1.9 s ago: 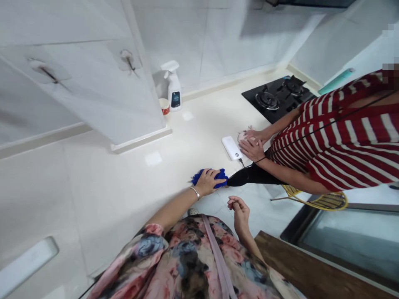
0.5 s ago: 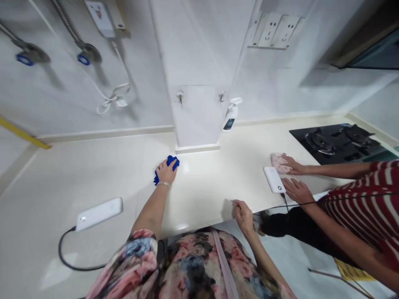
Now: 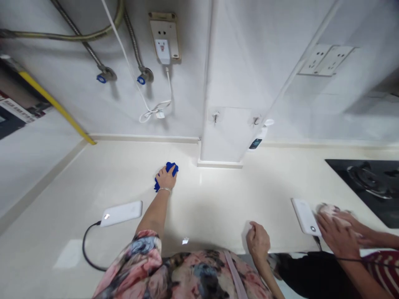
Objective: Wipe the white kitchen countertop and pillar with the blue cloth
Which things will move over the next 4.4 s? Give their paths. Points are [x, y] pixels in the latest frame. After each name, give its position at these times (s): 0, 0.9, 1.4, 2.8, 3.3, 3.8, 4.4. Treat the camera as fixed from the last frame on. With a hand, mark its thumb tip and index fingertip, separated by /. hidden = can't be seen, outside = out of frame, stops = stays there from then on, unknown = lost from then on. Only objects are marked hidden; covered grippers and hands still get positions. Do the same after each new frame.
blue cloth: [166, 176] [155, 170] [146, 170] [87, 185] [94, 173] [151, 152] [187, 157]
left hand: [176, 172]/[174, 166] [165, 167]/[163, 161] [155, 165]/[153, 161] [99, 174]/[89, 176] [106, 164]/[95, 166] [160, 147]/[155, 144] [196, 157]/[195, 150]

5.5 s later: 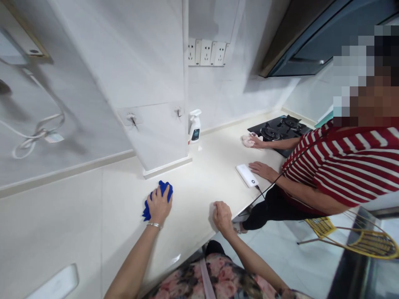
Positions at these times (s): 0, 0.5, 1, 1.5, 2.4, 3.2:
blue cloth: [158, 200] [192, 210] [198, 210] [200, 210] [191, 202] [208, 205]
left hand: [170, 195]/[168, 186] [204, 212]/[205, 200] [197, 195]/[197, 195] [190, 195]/[197, 194] [170, 216]/[163, 208] [176, 223]/[170, 213]
right hand: [218, 210]/[214, 206] [219, 212]/[214, 208] [218, 208]/[214, 205] [203, 199]/[202, 208] [200, 184]/[202, 176] [206, 207]/[202, 195]

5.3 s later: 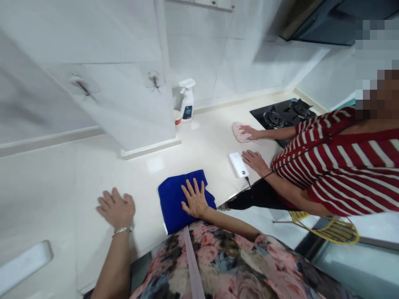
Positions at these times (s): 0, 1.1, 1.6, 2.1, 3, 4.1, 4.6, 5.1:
blue cloth: [185, 200] [195, 152] [192, 139] [191, 139] [195, 200] [207, 149] [208, 168] [209, 191]
right hand: [181, 204]/[182, 186] [193, 150]/[192, 142] [186, 138]/[184, 131] [186, 138]/[185, 131] [193, 202]/[190, 187] [205, 149]/[207, 140] unknown

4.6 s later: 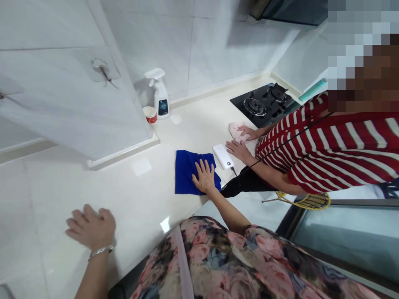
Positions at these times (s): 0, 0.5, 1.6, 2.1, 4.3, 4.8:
blue cloth: [192, 165] [195, 189] [126, 214] [132, 227] hidden hidden

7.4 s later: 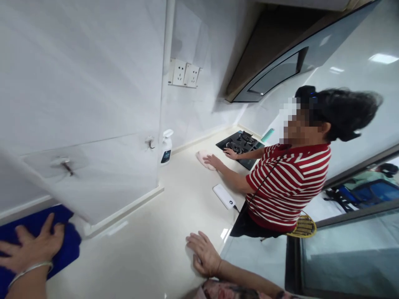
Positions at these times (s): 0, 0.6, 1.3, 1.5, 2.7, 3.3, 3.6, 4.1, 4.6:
blue cloth: [36, 248] outside outside outside outside [33, 255] [36, 255] [35, 280] [37, 290]
left hand: [88, 228]/[63, 216] [85, 277]/[67, 270] outside outside [63, 252]/[43, 248] [70, 216]/[67, 209] [74, 223]/[75, 209] [75, 254]/[80, 237] [86, 255]/[83, 240]
right hand: [199, 262]/[186, 247] [200, 262]/[190, 251] [200, 266]/[192, 254] [201, 266]/[191, 253] [199, 272]/[190, 259] [197, 279]/[185, 269] [196, 273]/[185, 266] [199, 264]/[190, 255] [200, 264]/[190, 255]

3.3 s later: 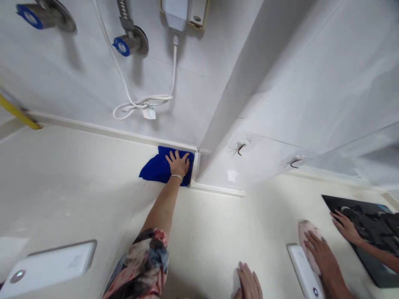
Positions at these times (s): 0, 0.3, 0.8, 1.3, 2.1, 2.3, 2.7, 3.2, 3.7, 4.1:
blue cloth: [168, 166] [168, 167] [165, 180] [164, 185] [169, 166] [169, 167] [164, 188] [162, 192] [133, 175] [89, 176]
left hand: [188, 159]/[188, 153] [187, 164]/[190, 156] [181, 183]/[186, 175] [184, 189]/[186, 178] [187, 159]/[191, 154] [188, 162]/[190, 156] [185, 188]/[184, 174] [186, 190]/[183, 175] [156, 170]/[153, 159] [117, 166]/[112, 156]
right hand: [233, 298]/[235, 280] [233, 292]/[235, 277] [240, 288]/[240, 271] [241, 289]/[239, 271] [231, 295]/[235, 277] [232, 293]/[235, 275] [235, 294]/[234, 279] [239, 291]/[239, 272] [240, 292]/[240, 272] [240, 294]/[240, 272]

